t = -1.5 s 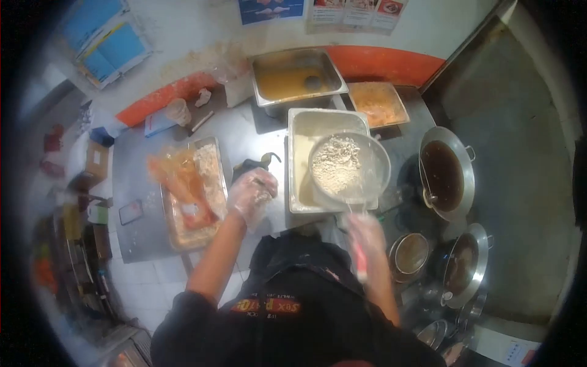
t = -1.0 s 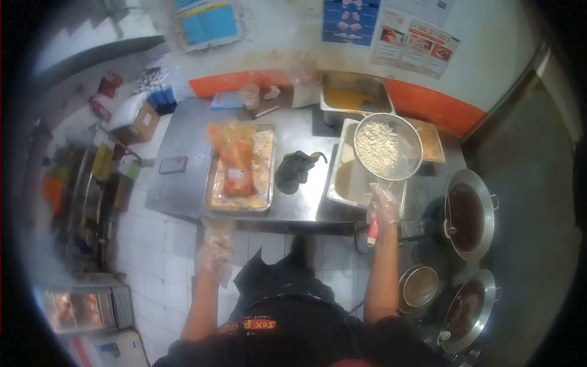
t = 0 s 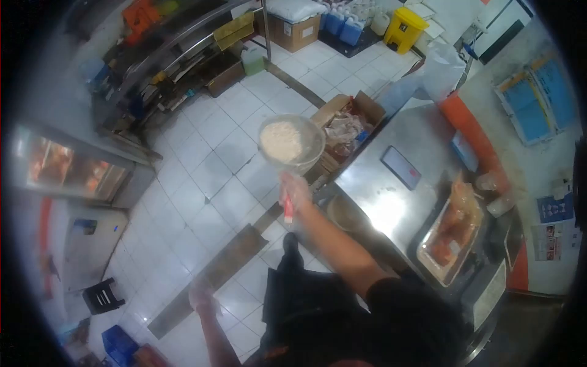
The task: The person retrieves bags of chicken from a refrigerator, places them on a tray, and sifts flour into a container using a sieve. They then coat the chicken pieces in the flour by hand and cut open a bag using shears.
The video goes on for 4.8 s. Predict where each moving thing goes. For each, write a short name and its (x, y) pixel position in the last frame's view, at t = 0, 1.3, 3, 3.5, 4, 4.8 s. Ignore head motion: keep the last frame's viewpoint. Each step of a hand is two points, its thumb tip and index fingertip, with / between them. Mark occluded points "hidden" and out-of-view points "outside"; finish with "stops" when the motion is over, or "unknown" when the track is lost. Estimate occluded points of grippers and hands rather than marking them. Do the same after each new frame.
round sieve with red handle: (291, 142) (335, 128) (350, 244) (348, 218) stops
left hand: (208, 286)/(202, 276) (222, 277)/(225, 276) (333, 286)/(334, 280) (424, 342)/(426, 340) (467, 311)/(470, 308) outside
right hand: (285, 173)/(284, 186) (289, 152)/(294, 153) (360, 264)/(367, 254) (450, 321)/(465, 310) (478, 330)/(480, 320) outside

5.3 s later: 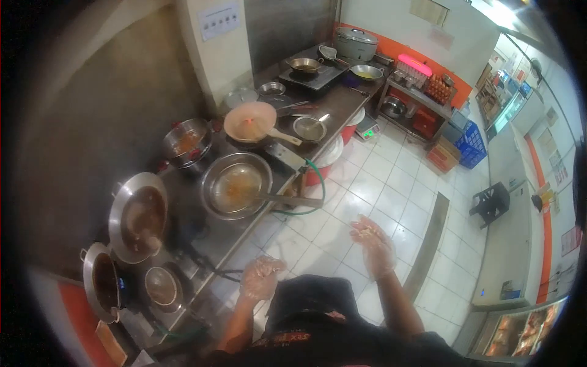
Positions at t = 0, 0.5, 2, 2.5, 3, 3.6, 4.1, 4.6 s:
dark-handled kitchen shears: (359, 90) (359, 90) hidden (358, 98) (318, 140) outside outside outside
left hand: (273, 270)/(275, 264) (321, 162)/(322, 163) (399, 204)/(399, 206) (414, 267)/(414, 267) (365, 309)/(363, 308) (369, 348)/(372, 345) outside unknown
right hand: (370, 230)/(360, 219) (389, 135)/(387, 133) (366, 109)/(366, 110) (361, 103)/(357, 101) (335, 138)/(319, 140) outside outside outside

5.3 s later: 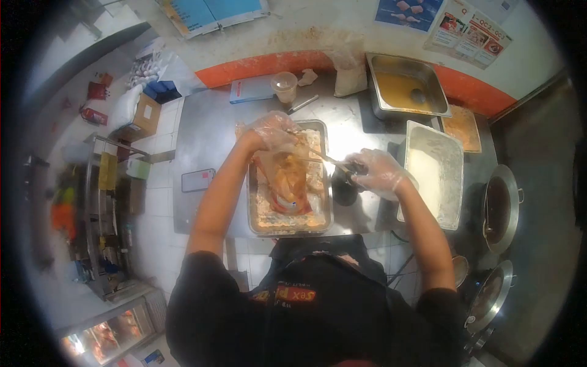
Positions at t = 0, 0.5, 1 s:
dark-handled kitchen shears: (337, 163) (322, 155) (308, 157)
right hand: (358, 178)/(350, 158) (345, 165)/(332, 152) (329, 164)/(318, 152)

